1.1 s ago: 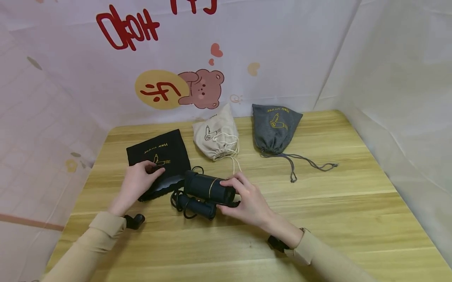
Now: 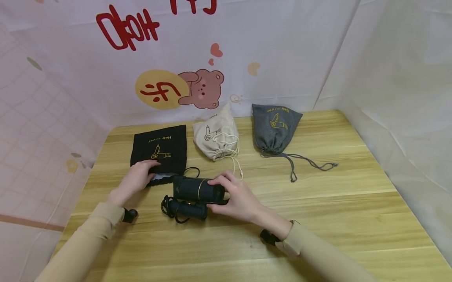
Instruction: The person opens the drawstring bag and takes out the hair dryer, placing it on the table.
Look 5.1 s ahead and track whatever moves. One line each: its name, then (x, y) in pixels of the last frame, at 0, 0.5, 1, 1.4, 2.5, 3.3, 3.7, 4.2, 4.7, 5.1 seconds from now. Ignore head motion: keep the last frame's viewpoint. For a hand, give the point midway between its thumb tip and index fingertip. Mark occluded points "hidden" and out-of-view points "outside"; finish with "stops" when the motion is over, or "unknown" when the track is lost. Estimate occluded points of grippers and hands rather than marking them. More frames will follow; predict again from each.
black hair dryer: (195, 196) (178, 202) (174, 203) (172, 205) (159, 205) (157, 207) (157, 209) (160, 213) stops
left hand: (156, 170) (156, 169) (153, 171) (151, 172) (143, 174) (146, 171) (149, 162) (164, 155) (177, 152) (191, 149)
right hand: (208, 196) (192, 199) (189, 197) (186, 198) (175, 198) (171, 198) (176, 195) (195, 186) (217, 178) (227, 173)

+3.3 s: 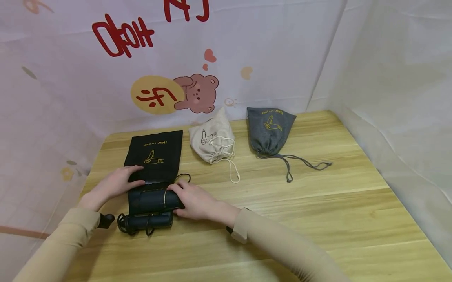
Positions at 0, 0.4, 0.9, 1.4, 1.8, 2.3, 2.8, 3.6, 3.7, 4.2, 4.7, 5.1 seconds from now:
left hand: (143, 176) (145, 166) (161, 158) (173, 156) (187, 151) (204, 146) (217, 146) (222, 149) (222, 150) (220, 151) (220, 151) (223, 154)
right hand: (169, 201) (174, 198) (192, 188) (214, 179) (223, 174) (230, 166) (231, 163) (229, 157) (228, 157) (228, 155) (231, 155) (233, 156)

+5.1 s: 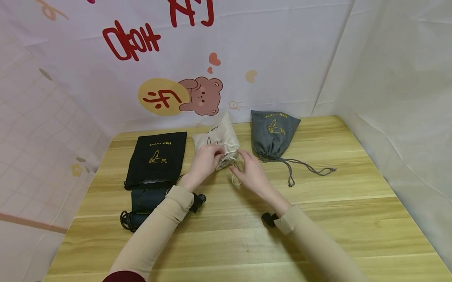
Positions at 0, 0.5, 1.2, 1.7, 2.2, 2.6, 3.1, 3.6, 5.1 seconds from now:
beige drawstring bag: (217, 143) (219, 149) (221, 154) (222, 159) (222, 158) (222, 158) stops
left hand: (225, 155) (227, 162) (231, 169) (235, 177) (236, 179) (235, 178) (234, 172) stops
right hand: (234, 158) (237, 160) (236, 168) (241, 179) (241, 181) (240, 180) (240, 174) (243, 171) (238, 178)

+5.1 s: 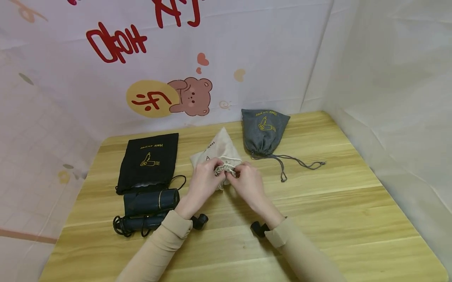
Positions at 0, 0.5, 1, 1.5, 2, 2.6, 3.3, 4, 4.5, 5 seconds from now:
left hand: (224, 169) (224, 173) (222, 171) (219, 168) (218, 164) (214, 163) (216, 165) (208, 162) (216, 165) (207, 163)
right hand: (231, 176) (231, 178) (231, 182) (232, 183) (234, 184) (236, 186) (237, 182) (243, 182) (241, 181) (241, 178)

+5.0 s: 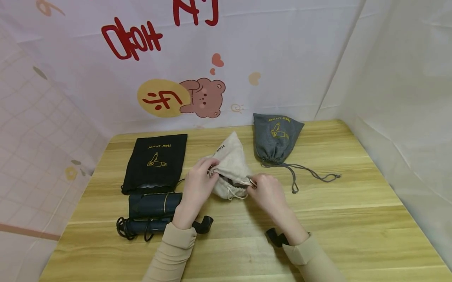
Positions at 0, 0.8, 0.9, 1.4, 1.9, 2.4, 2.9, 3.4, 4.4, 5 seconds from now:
left hand: (217, 168) (222, 168) (223, 169) (213, 171) (206, 165) (220, 169) (214, 165) (216, 167) (226, 174) (226, 172)
right hand: (250, 186) (252, 187) (252, 185) (260, 182) (265, 181) (260, 182) (263, 179) (269, 182) (261, 182) (247, 192)

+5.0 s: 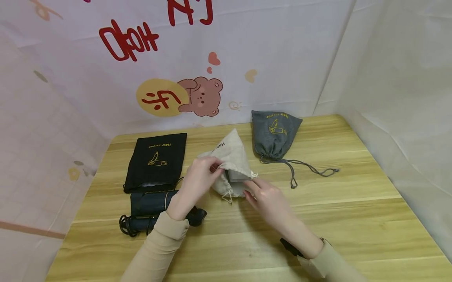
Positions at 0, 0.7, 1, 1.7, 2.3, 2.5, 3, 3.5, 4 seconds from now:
left hand: (224, 169) (214, 169) (218, 173) (226, 175) (215, 170) (214, 168) (211, 166) (210, 165) (211, 162)
right hand: (245, 188) (243, 190) (239, 188) (234, 183) (231, 183) (228, 182) (225, 184) (220, 185) (226, 186)

